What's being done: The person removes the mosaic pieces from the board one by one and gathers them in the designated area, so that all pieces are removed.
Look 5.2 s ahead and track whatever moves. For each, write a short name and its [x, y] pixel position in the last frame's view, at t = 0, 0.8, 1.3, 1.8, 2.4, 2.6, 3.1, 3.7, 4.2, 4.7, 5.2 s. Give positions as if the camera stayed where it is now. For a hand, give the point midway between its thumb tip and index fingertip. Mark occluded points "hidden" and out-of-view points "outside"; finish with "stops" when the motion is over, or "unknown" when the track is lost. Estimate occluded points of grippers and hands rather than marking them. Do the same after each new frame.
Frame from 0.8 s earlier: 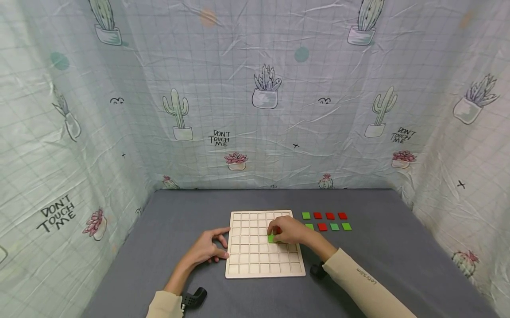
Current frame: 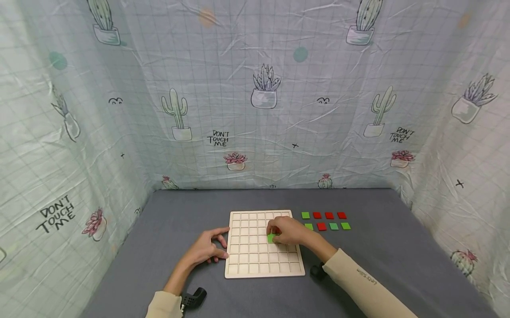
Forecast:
green square mosaic tile: [272, 238] [272, 238] [273, 238] [272, 238] [273, 237] [274, 235] [283, 231] [302, 230] [315, 229] [326, 232] [329, 237]
right hand: [269, 239] [270, 237] [270, 237] [270, 237] [271, 235] [272, 233] [281, 230] [299, 228] [314, 227] [325, 230] [327, 236]

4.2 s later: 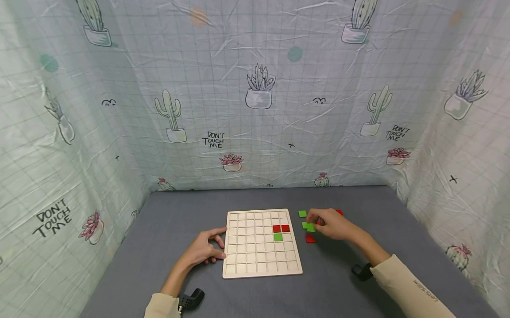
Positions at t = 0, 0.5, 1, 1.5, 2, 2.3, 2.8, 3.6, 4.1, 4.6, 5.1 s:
green square mosaic tile: [311, 228] [322, 231] [325, 236] stops
right hand: [310, 226] [321, 230] [323, 235] stops

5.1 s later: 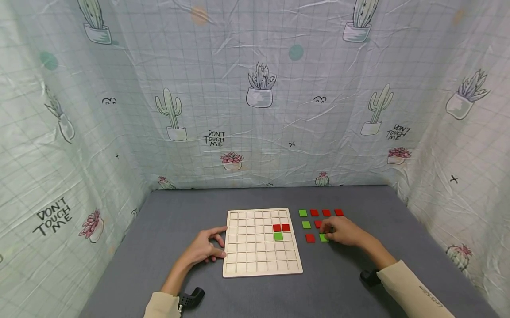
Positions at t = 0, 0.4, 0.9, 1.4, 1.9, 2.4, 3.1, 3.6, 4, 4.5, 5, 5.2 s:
right hand: [321, 237] [312, 232] [293, 227] [283, 227] [282, 228] [283, 228] [282, 229] [284, 229] [284, 227] [284, 226] [286, 225] [289, 225]

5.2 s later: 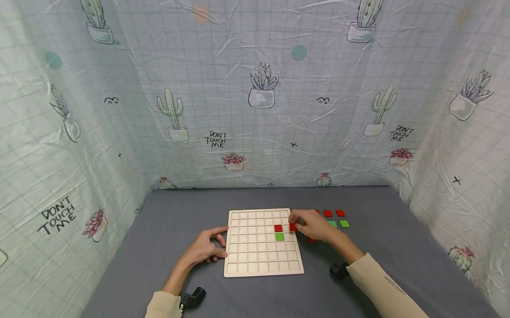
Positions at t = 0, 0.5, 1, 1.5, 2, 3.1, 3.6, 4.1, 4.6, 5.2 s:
red square mosaic tile: [292, 227] [304, 226] [312, 226] [323, 228] [335, 232] [338, 236] stops
right hand: [291, 226] [302, 224] [311, 224] [323, 227] [334, 230] [336, 238] [336, 237] [335, 237] [336, 238] [330, 231]

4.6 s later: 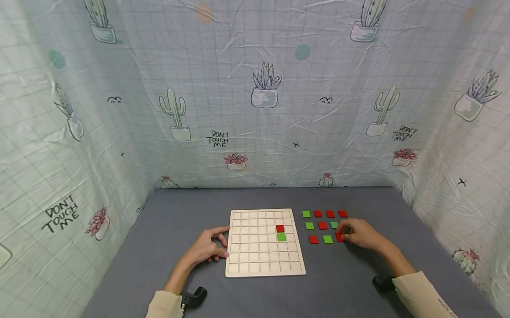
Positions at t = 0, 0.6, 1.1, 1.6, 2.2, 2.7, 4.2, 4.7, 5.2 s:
red square mosaic tile: [280, 229] [280, 229] [280, 229] [280, 229] [280, 229] [280, 228] [310, 228] [339, 230] [355, 235]
right hand: [338, 238] [332, 231] [312, 225] [293, 225] [279, 227] [279, 229] [309, 227] [338, 228] [354, 234]

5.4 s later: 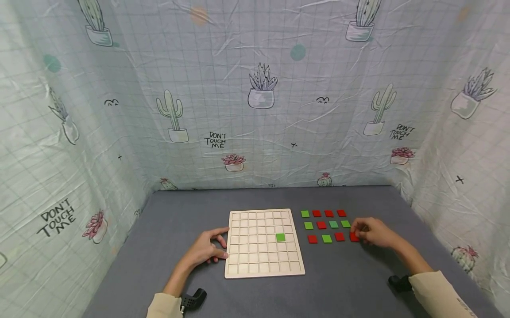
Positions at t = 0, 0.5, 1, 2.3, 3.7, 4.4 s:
right hand: [352, 235] [351, 237] [351, 236] [285, 233] [279, 238] [283, 236]

